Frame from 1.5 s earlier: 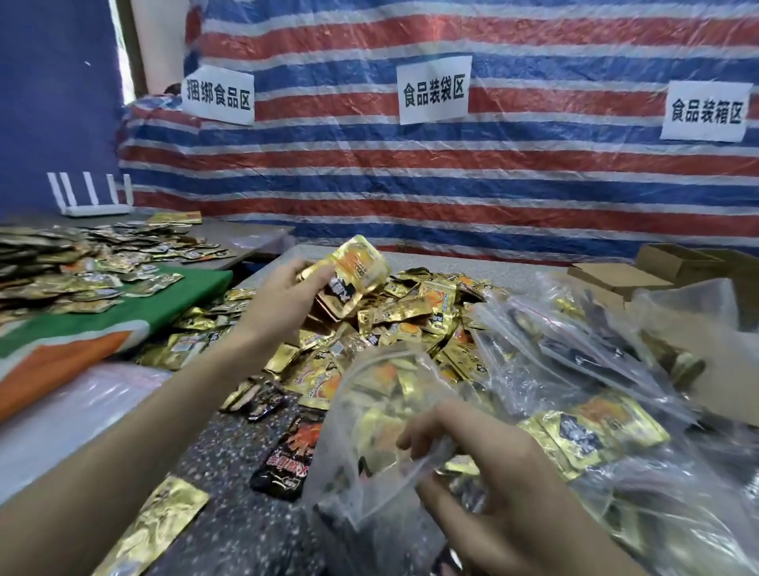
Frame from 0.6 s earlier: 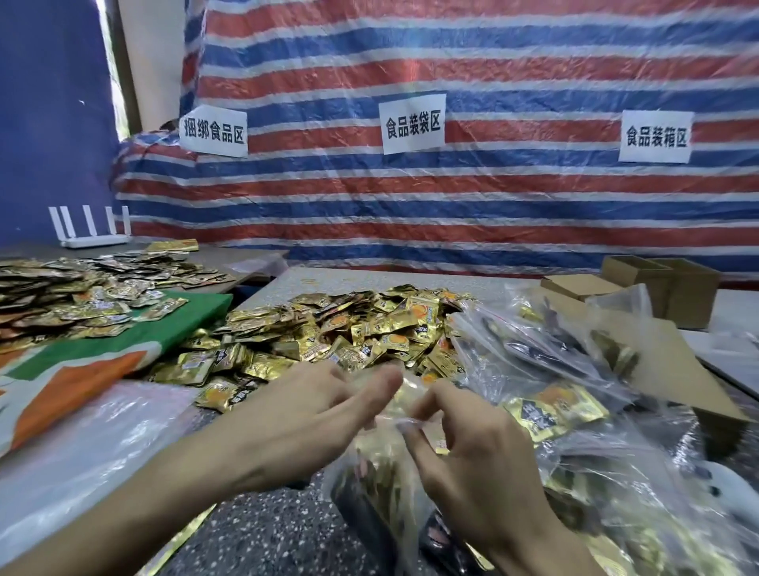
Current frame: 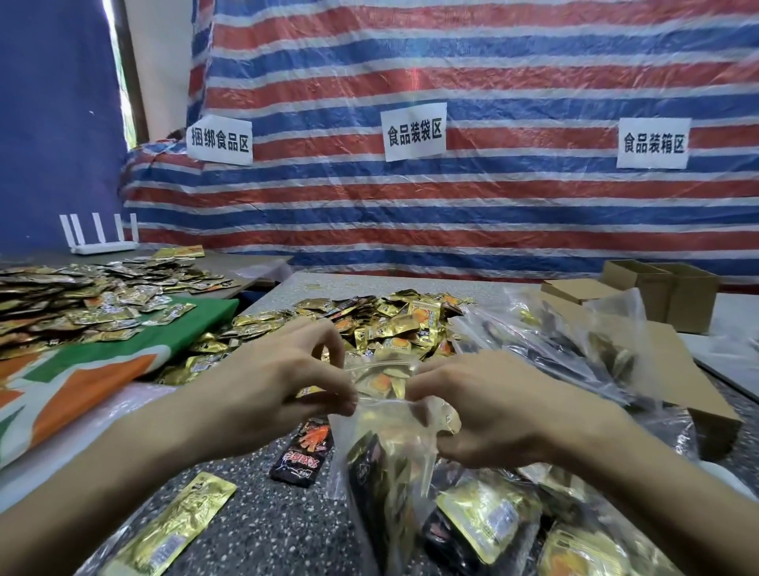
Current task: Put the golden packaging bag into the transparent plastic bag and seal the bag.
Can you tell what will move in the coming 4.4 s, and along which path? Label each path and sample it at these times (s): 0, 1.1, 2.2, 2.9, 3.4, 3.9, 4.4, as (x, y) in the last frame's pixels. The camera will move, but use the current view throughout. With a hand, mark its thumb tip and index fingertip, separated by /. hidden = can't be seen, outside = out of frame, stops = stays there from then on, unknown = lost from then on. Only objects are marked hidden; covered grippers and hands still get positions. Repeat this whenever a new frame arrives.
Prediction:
transparent zip bag: (385, 475) (369, 466) (360, 480) (367, 484) (378, 485) (388, 475) (398, 476)
bundle of golden snack packets: (394, 499) (370, 519) (364, 533) (368, 537) (372, 535) (377, 530) (381, 528)
left hand: (358, 414)/(360, 411) (294, 379)/(302, 344) (315, 391)/(303, 356) (326, 394)/(324, 410) (341, 396)/(333, 416) (329, 392)/(334, 400) (329, 392)/(329, 399)
right hand: (427, 432)/(417, 414) (448, 382)/(440, 367) (317, 390)/(320, 388) (340, 393)/(338, 399) (352, 396)/(356, 402) (431, 399)/(437, 408) (473, 408)/(472, 416)

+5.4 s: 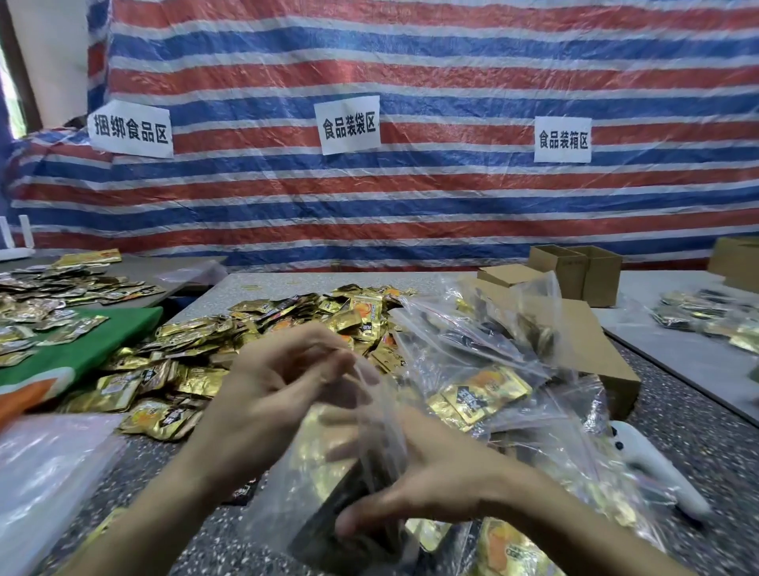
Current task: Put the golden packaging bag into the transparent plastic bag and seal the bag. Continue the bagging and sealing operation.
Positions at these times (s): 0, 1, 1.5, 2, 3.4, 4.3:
transparent zip bag: (334, 475) (483, 335) (476, 328) (468, 322) stops
bundle of golden snack packets: (344, 511) hidden hidden (459, 322) stops
transparent zip bag with red seal: hidden hidden hidden hidden (298, 416) (339, 487)
left hand: (345, 361)/(357, 371) (355, 393)/(360, 390) (327, 404)/(333, 402) (262, 405)/(263, 398) (309, 410)/(312, 409) (354, 448)/(356, 464)
right hand: (340, 509)/(311, 414) (426, 374)/(440, 325) (426, 361)/(430, 314) (330, 413)/(331, 350) (324, 335)/(328, 395) (335, 425)/(354, 445)

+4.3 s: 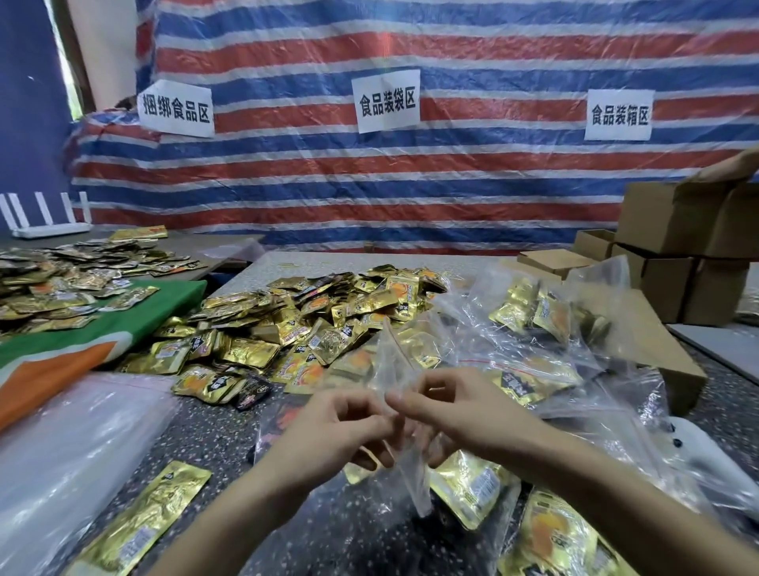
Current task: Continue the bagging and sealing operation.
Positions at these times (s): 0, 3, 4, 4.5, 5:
transparent zip bag with red seal: (385, 457) (365, 393) (369, 370) (371, 377) (362, 396)
bundle of golden snack packets: hidden (336, 309) (392, 379) (389, 388) (379, 400)
bundle of golden snack packets: hidden (388, 292) (388, 292) (379, 300) (347, 274)
left hand: (400, 422)/(403, 437) (353, 305)/(340, 289) (345, 290)/(346, 290) (373, 311)/(363, 287) (341, 274)/(341, 267)
right hand: (383, 397)/(398, 419) (351, 400)/(349, 393) (383, 349)/(390, 361) (386, 348)/(395, 359) (383, 353)/(387, 366)

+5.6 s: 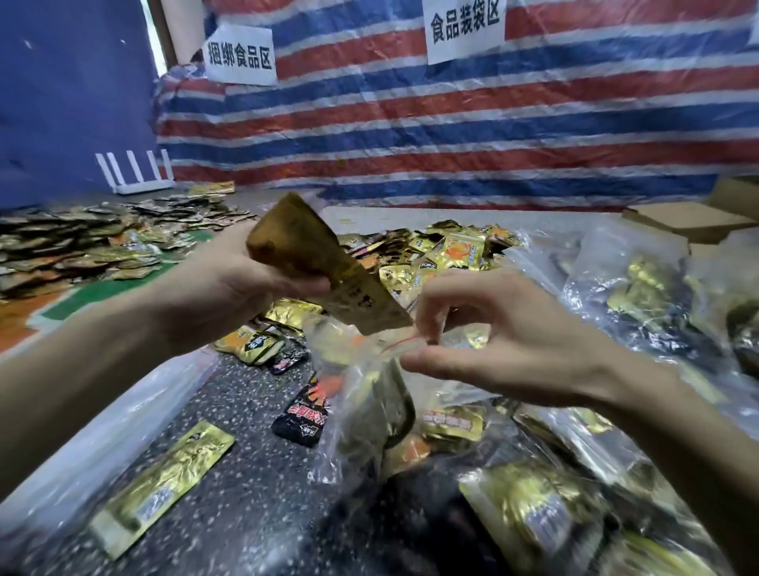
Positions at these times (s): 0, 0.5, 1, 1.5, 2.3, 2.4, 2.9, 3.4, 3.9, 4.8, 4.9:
transparent zip bag with red seal: (362, 404) (379, 442) (341, 441) (345, 464) (353, 465) (349, 461) (349, 453) (353, 450) (307, 490) (289, 502) (294, 502)
bundle of golden snack packets: (382, 410) (405, 471) (380, 495) (373, 511) (369, 481) (370, 477) (380, 478) (389, 476) (331, 497) (324, 511) (333, 505)
bundle of golden snack packets: (326, 264) (354, 390) (343, 541) (323, 545) (352, 549) (343, 545) (341, 543) (344, 536) (299, 560) (289, 565) (297, 554)
left hand: (318, 303)/(336, 269) (361, 364)/(386, 364) (293, 359)/(273, 361) (250, 369)/(320, 353) (246, 378)/(267, 368) (250, 361)/(267, 362) (240, 341)/(261, 270) (244, 361)/(227, 294) (262, 349)/(247, 311) (262, 335)/(261, 353) (263, 327)/(265, 352)
right hand: (402, 354)/(428, 352) (419, 340)/(414, 335) (399, 365)/(423, 364) (411, 386)/(414, 396) (484, 366)/(468, 356) (484, 369)/(463, 356) (492, 368)/(474, 354) (489, 343)/(460, 319) (254, 339)/(276, 331) (278, 337)/(283, 346) (285, 332)/(288, 342)

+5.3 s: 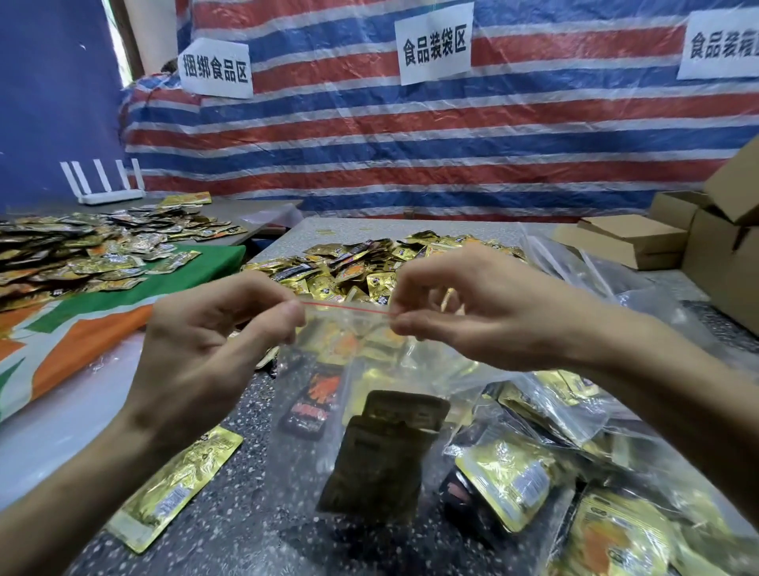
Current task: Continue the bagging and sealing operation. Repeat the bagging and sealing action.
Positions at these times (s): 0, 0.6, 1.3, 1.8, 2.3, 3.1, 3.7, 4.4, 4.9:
transparent zip bag with red seal: (368, 416) (369, 413) (365, 410) (408, 323) (433, 351) (403, 348) stops
bundle of golden snack packets: (401, 433) (397, 434) (391, 435) (403, 345) (425, 358) (395, 351) stops
bundle of golden snack packets: (374, 469) (374, 470) (368, 466) (365, 356) (410, 366) (382, 370) stops
transparent zip bag with red seal: hidden hidden hidden hidden (102, 421) (77, 434) (178, 310) (361, 386) (332, 422)
left hand: (296, 302)/(303, 317) (294, 303)/(299, 318) (279, 295)/(283, 307) (419, 206)/(423, 218) (437, 324)/(436, 294) (138, 418)/(136, 430) (214, 305)/(239, 286) (382, 404)/(395, 406) (290, 350)/(273, 388)
right hand: (385, 325)/(393, 332) (452, 342)/(459, 350) (484, 348)/(500, 361) (481, 329)/(499, 364) (447, 329)/(487, 354) (411, 357)/(428, 368) (387, 347)/(400, 364) (405, 387)/(415, 395) (432, 393)/(472, 411)

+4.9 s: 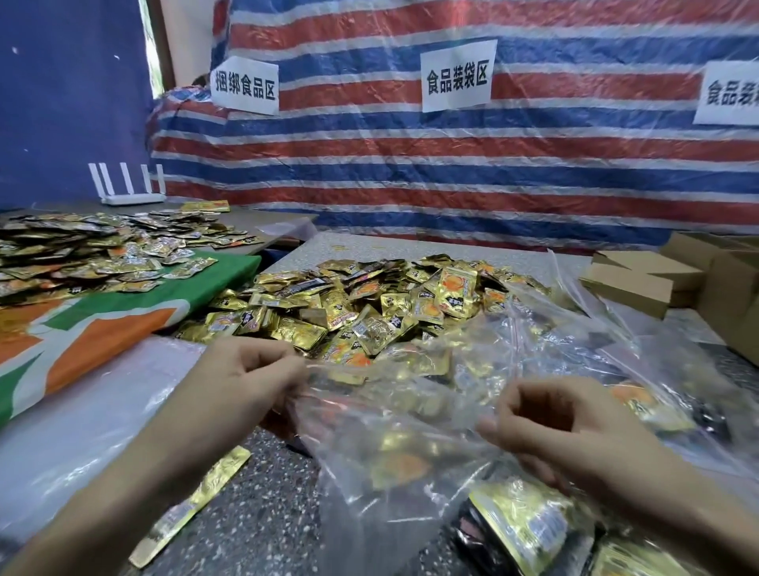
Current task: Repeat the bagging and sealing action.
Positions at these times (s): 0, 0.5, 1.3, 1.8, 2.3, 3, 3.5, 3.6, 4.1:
transparent zip bag with red seal: (385, 457) (377, 452) (415, 387) (431, 405) (404, 443) (381, 442) (430, 458) (426, 467) (449, 458)
bundle of golden snack packets: (296, 334) (296, 334) (300, 332) (302, 304) (309, 273) (398, 331) (393, 354) (401, 353) (405, 405)
left hand: (316, 371)/(302, 409) (358, 393)/(351, 408) (332, 342)/(304, 334) (284, 297)/(283, 287) (266, 271)/(260, 258) (391, 322)/(391, 300) (374, 322)/(380, 313) (373, 314)/(379, 304) (393, 395)/(382, 411)
right hand: (463, 427)/(502, 448) (428, 510)/(417, 465) (445, 421)/(438, 422) (457, 436)/(449, 431) (439, 443)/(434, 439) (430, 376)/(429, 381) (439, 398)/(462, 397) (436, 435)/(455, 422) (422, 395)/(480, 418)

